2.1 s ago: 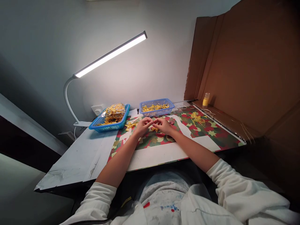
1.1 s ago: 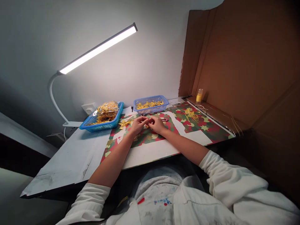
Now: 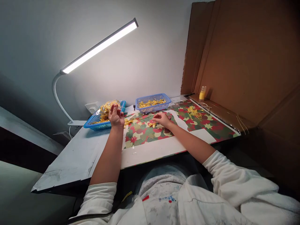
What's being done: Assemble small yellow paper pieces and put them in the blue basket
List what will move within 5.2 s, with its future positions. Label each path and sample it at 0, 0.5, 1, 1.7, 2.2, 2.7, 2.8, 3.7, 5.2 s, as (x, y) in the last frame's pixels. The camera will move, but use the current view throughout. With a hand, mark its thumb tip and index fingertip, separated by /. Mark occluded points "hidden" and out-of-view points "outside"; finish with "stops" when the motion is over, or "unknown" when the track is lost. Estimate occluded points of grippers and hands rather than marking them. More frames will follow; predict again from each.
left hand: (115, 104)/(115, 105) (114, 99)/(112, 99) (148, 101)/(146, 97) (151, 125)/(150, 124) (151, 124)/(149, 123) (151, 120)/(149, 118) (152, 120)/(150, 120) (152, 121)/(147, 121) (152, 120)/(147, 121)
right hand: (151, 120)/(153, 119) (153, 127)/(152, 125) (152, 112)/(150, 110) (168, 97)/(163, 102) (168, 100)/(173, 107) (153, 117)/(153, 122) (153, 118)/(153, 122) (155, 120)/(158, 124) (152, 121)/(152, 125)

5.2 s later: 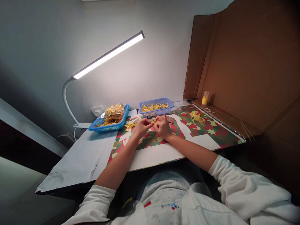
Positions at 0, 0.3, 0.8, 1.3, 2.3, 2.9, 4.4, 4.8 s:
small yellow paper piece cluster: (154, 126) (154, 124) (154, 124) (155, 123) (155, 128) (152, 125) (155, 131) (160, 138)
left hand: (155, 124)/(150, 125) (155, 124)/(151, 125) (153, 122)/(150, 124) (153, 123)/(151, 124) (152, 127)/(151, 129) (154, 124)/(152, 124) (156, 135)/(154, 135) (159, 148)/(160, 149)
right hand: (155, 124)/(155, 129) (155, 124)/(155, 128) (154, 122)/(154, 121) (152, 123)/(154, 123) (174, 103)/(176, 105) (179, 101)/(179, 105) (184, 104)/(187, 106) (165, 106)/(167, 106)

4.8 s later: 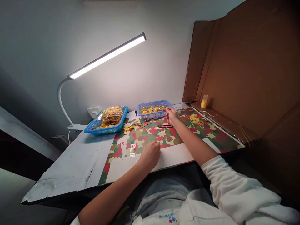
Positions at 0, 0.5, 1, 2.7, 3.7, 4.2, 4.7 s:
small yellow paper piece cluster: (159, 141) (164, 150) (163, 147) hidden (161, 144) stops
thin yellow string: (168, 122) (159, 121) (154, 122) (157, 123) (156, 121) hidden hidden
left hand: (158, 151)/(160, 153) (162, 151)/(162, 155) (163, 148)/(162, 150) (163, 150)/(166, 155) (141, 124)/(142, 126) (142, 118)/(144, 116) (202, 162)/(215, 149)
right hand: (165, 108)/(167, 109) (155, 107)/(155, 106) (150, 110)/(149, 110) (153, 110)/(152, 109) (161, 107)/(159, 108) (145, 128)/(147, 126) unknown

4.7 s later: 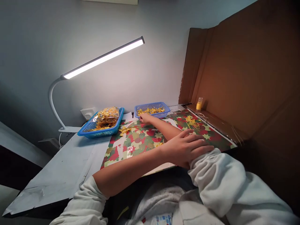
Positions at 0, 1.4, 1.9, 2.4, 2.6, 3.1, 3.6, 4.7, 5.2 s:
left hand: (198, 163)/(209, 150) (149, 116)/(150, 118) (133, 105)/(134, 106) (129, 95)/(131, 100) (140, 120)/(139, 124) (148, 129)/(147, 134) (148, 133)/(145, 135) (150, 126)/(150, 128) (151, 127)/(150, 127)

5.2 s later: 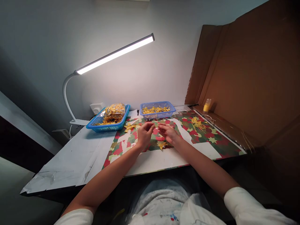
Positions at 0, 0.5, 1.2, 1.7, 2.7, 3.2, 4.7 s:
small yellow paper piece cluster: (162, 145) (162, 145) (162, 145) (162, 145) (162, 145) (163, 143) (159, 131)
left hand: (155, 126)/(155, 125) (157, 126)/(155, 125) (156, 128)/(156, 127) (157, 129)/(157, 128) (161, 134)/(158, 134) (162, 147)/(159, 144) (159, 131)/(157, 136)
right hand: (158, 126)/(160, 125) (157, 127)/(159, 126) (159, 130)/(159, 129) (160, 128)/(161, 133) (162, 129)/(165, 133) (166, 140)/(170, 142) (161, 131)/(162, 134)

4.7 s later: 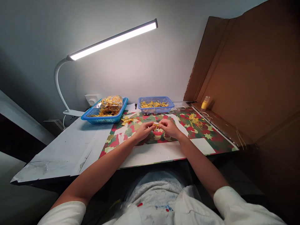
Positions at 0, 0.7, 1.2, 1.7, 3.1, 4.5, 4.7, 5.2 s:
small yellow paper piece cluster: (156, 126) (155, 126) (155, 125) (155, 127) (154, 128) (153, 120) stops
thin yellow string: (155, 118) (155, 117) (155, 117) (154, 118) (166, 114) hidden hidden hidden
left hand: (156, 126)/(154, 130) (157, 127)/(152, 130) (157, 127)/(154, 129) (155, 129)/(152, 132) (152, 128)/(151, 130) (154, 119)/(151, 122) (155, 120)/(152, 122) (153, 120)/(149, 122)
right hand: (159, 125)/(159, 129) (158, 126)/(159, 129) (158, 126)/(159, 130) (156, 126)/(154, 127) (181, 98)/(181, 102) (157, 120)/(157, 122) (157, 122)/(157, 122) (162, 117)/(163, 119)

